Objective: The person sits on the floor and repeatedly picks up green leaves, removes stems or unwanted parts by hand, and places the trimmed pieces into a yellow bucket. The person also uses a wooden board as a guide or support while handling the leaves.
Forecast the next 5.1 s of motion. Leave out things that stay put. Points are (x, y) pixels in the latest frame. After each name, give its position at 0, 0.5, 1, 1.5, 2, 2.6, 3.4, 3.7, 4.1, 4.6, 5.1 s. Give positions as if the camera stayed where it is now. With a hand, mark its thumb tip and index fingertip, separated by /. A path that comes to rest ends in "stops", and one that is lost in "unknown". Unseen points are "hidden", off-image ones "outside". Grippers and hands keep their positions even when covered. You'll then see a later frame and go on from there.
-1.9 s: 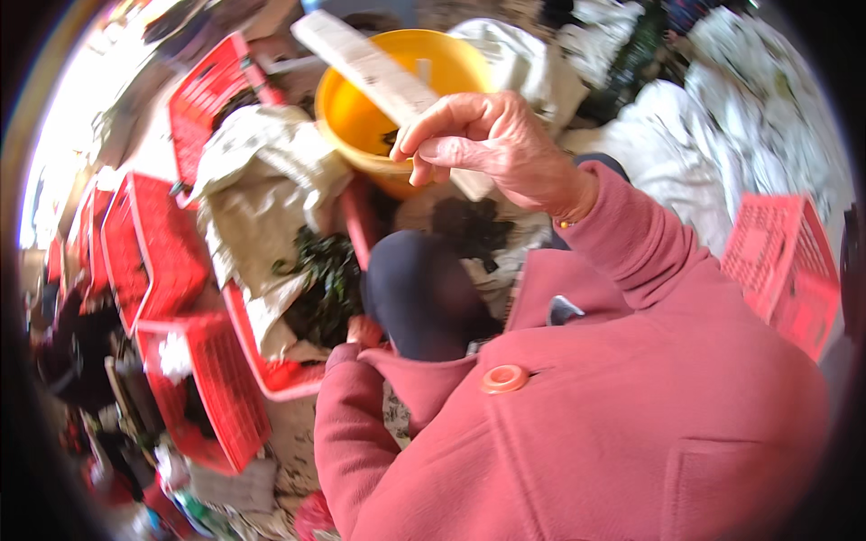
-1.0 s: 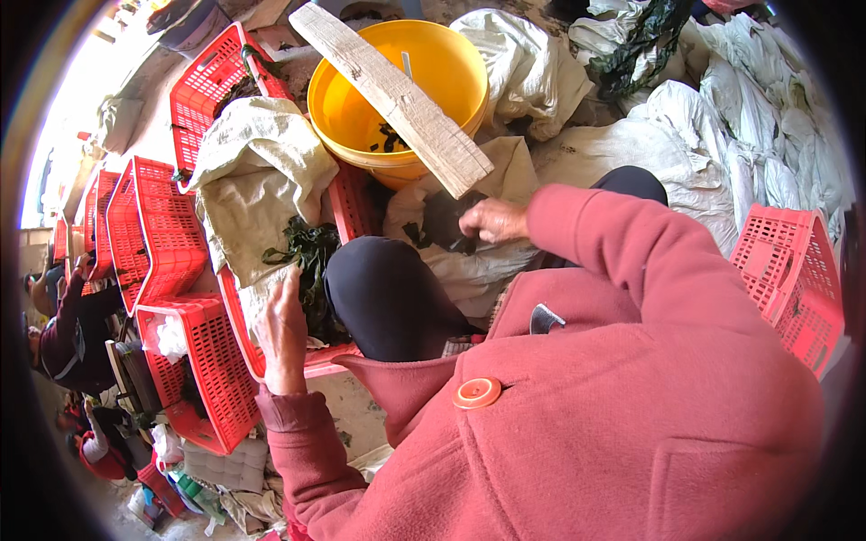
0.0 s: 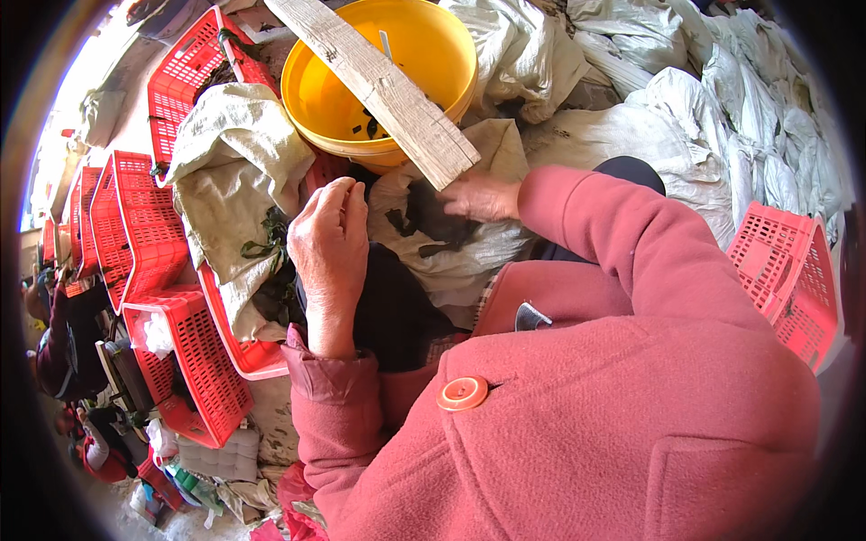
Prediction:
green seaweed strip: hidden hidden hidden (416, 212) (409, 198) (407, 212) (384, 146) (426, 134) (482, 158) (438, 146) (420, 180)
left hand: (358, 187)/(350, 181) (364, 187)/(358, 182) (451, 225)/(442, 193) (391, 190)/(391, 182) (393, 188)/(394, 178) (382, 181)/(389, 171) (284, 147)/(294, 127) (283, 165)/(283, 150) (488, 171)/(474, 109) (379, 150)/(374, 129) (371, 147)/(359, 127)
right hand: (464, 213)/(452, 208) (478, 199)/(464, 191) (480, 193)/(461, 185) (460, 282)/(454, 282) (449, 265)/(446, 261) (469, 228)/(470, 221) (467, 190)/(451, 179) (558, 143)/(545, 138) (510, 165)/(488, 163) (490, 152)/(491, 149) (466, 198)/(451, 189)

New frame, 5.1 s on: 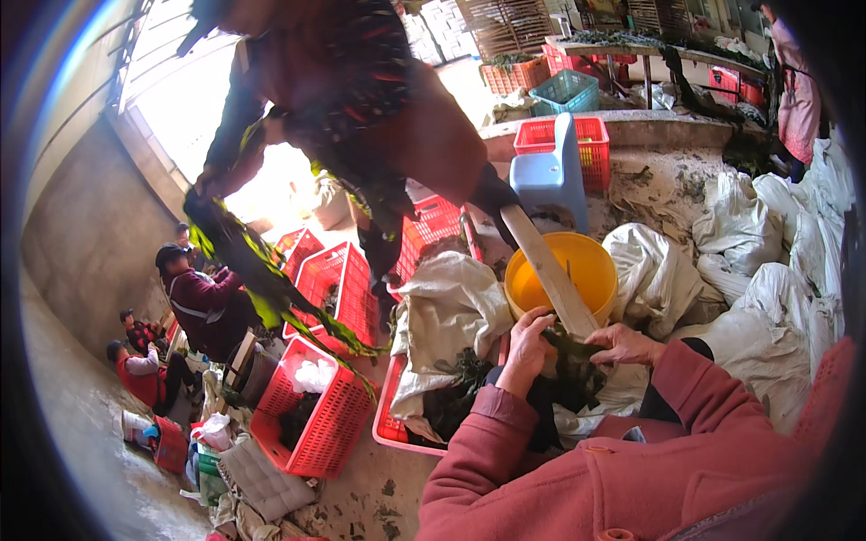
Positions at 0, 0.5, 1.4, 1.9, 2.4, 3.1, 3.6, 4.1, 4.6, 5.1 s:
green seaweed strip: (571, 346) (582, 332) (572, 341) (571, 330) (586, 298) (576, 304) (564, 290) (538, 279) (567, 300) (588, 314)
left hand: (551, 322)/(546, 311) (579, 343)/(573, 319) (564, 335)/(567, 325) (551, 323)/(553, 315) (583, 311)/(583, 300) (561, 312)/(561, 313) (543, 296)/(542, 297) (533, 283)/(536, 282) (557, 322)/(557, 307) (557, 314)/(557, 305)
right hand: (593, 358)/(586, 353) (580, 318)/(579, 321) (578, 335)/(573, 332) (582, 319)/(574, 327) (590, 309)/(583, 305) (583, 288)/(585, 284) (576, 282)/(577, 279) (581, 283)/(585, 272) (592, 269)/(583, 275) (589, 308)/(580, 310)

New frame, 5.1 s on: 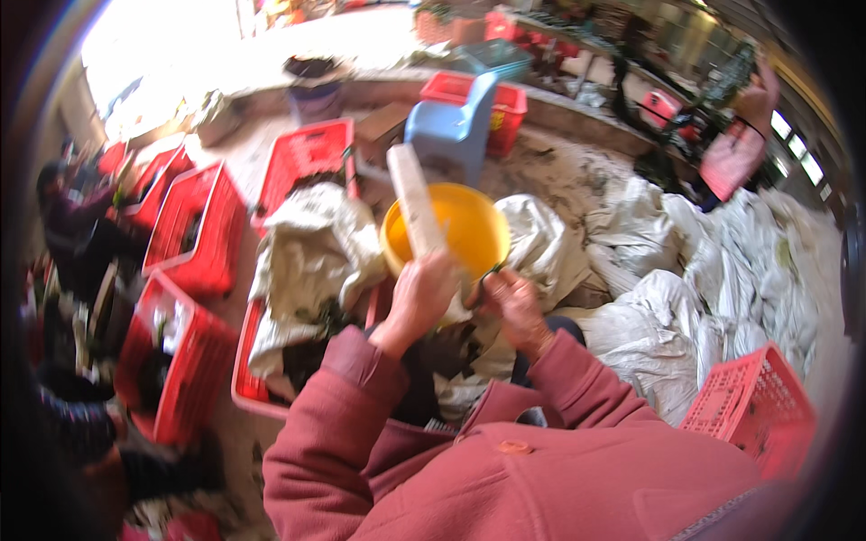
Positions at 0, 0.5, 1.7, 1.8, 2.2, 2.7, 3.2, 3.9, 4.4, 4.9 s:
green seaweed strip: (484, 281) (454, 303) (465, 303) (465, 299) (473, 292) (483, 288) (478, 278) (460, 303) (434, 300) (438, 297)
left hand: (446, 275)/(448, 264) (395, 279)/(342, 205) (408, 318)/(415, 307) (436, 367)/(440, 364) (324, 452)/(326, 453) (351, 437)/(351, 440) (338, 480)/(337, 484) (430, 277)/(438, 282) (425, 296)/(423, 293) (426, 294)/(429, 283)
right hand: (487, 274)/(475, 275) (478, 273)/(469, 271) (486, 269)/(475, 269) (482, 270)/(471, 270) (480, 280)/(471, 281) (488, 276)/(480, 277) (486, 279)/(477, 278) (484, 286)/(472, 290) (433, 285)/(430, 285) (449, 283)/(442, 285)

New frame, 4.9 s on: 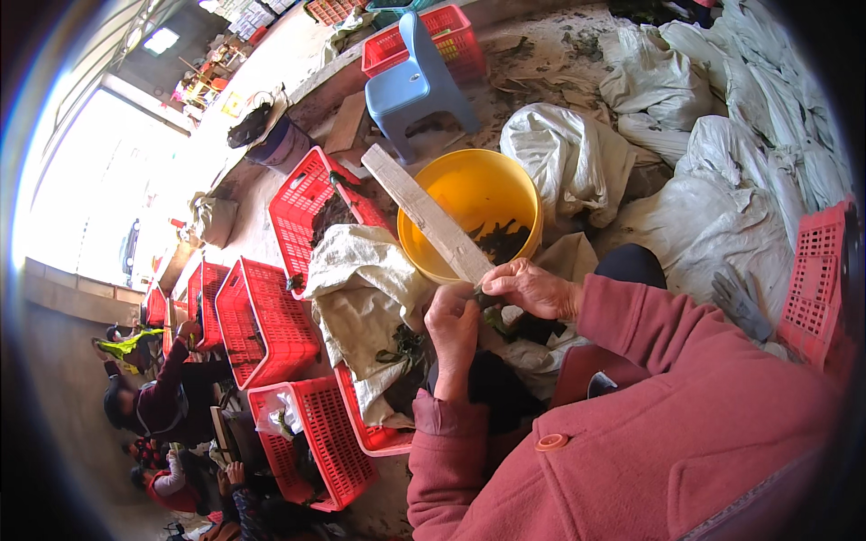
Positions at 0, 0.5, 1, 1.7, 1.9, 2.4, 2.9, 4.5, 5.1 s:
green seaweed strip: (484, 303) (470, 303) (479, 273) (429, 252) (446, 239) (488, 259) (404, 309) (488, 289) (497, 277)
left hand: (473, 302)/(469, 290) (450, 297)/(449, 280) (479, 293)/(485, 291) (425, 252)/(435, 253) (447, 246)/(457, 248) (474, 283)/(484, 280) (376, 340)/(395, 321) (480, 308)/(467, 280) (485, 298)/(487, 289)
right hand: (487, 286)/(482, 290) (493, 310)/(484, 306) (487, 253)/(487, 243) (493, 201)/(494, 191) (490, 215)/(489, 207) (510, 208)/(501, 218) (545, 335)/(537, 336) (496, 286)/(485, 278) (507, 269)/(503, 270)

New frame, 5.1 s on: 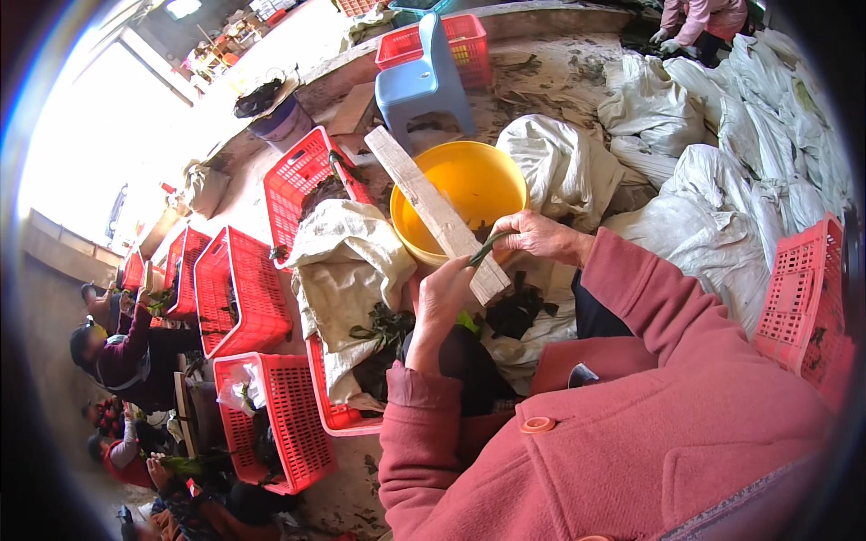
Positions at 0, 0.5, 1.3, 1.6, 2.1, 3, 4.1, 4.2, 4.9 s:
green seaweed strip: (482, 253) (457, 256) (468, 237) (472, 250) (467, 248) (462, 239) (469, 219) (469, 217) (417, 216)
left hand: (469, 272)/(471, 264) (446, 269)/(447, 262) (471, 259)/(464, 236) (455, 250)/(454, 237) (463, 253)/(462, 242) (458, 246)/(456, 235) (465, 225)/(463, 217) (467, 233)/(461, 224) (410, 222)/(418, 219)
right hand: (493, 245)/(488, 247) (479, 248)/(462, 246) (464, 231)/(461, 234) (468, 229)/(466, 233) (465, 245)/(462, 246) (462, 240)/(461, 232) (465, 206)/(461, 208) (472, 193)/(466, 193) (480, 194)/(493, 198)

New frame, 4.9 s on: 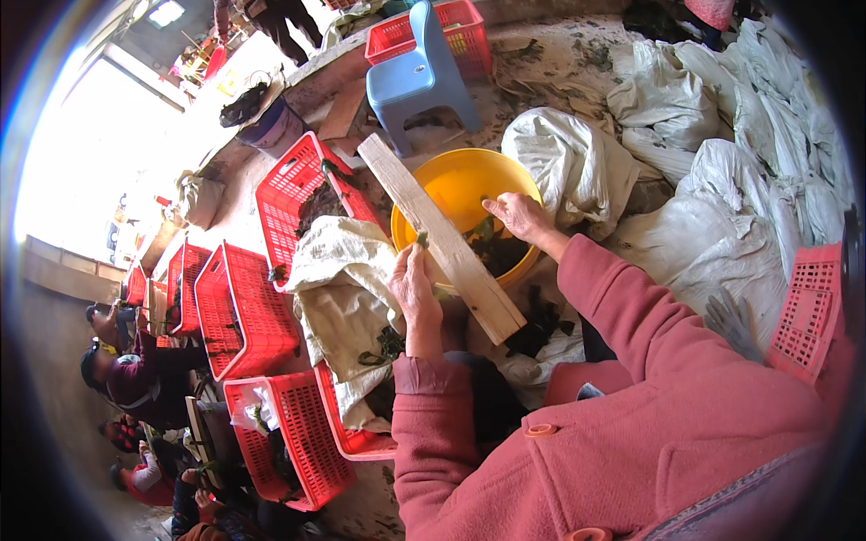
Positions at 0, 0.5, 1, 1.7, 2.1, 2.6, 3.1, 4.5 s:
green seaweed strip: (422, 242) (432, 277) (468, 270) (487, 270) (471, 275) (482, 268) (477, 261) (479, 300)
left hand: (415, 250)/(422, 245) (386, 278)/(380, 268) (463, 284)/(466, 264) (476, 301)/(479, 297) (444, 293)/(457, 286) (441, 292)/(452, 291) (441, 290)/(445, 295) (477, 297)/(472, 286)
right hand: (489, 208)/(504, 212) (459, 282)/(451, 272) (483, 278)/(462, 263) (513, 249)/(492, 249) (504, 257)/(493, 259) (518, 238)/(504, 233) (511, 237)/(503, 232) (483, 299)/(478, 294)

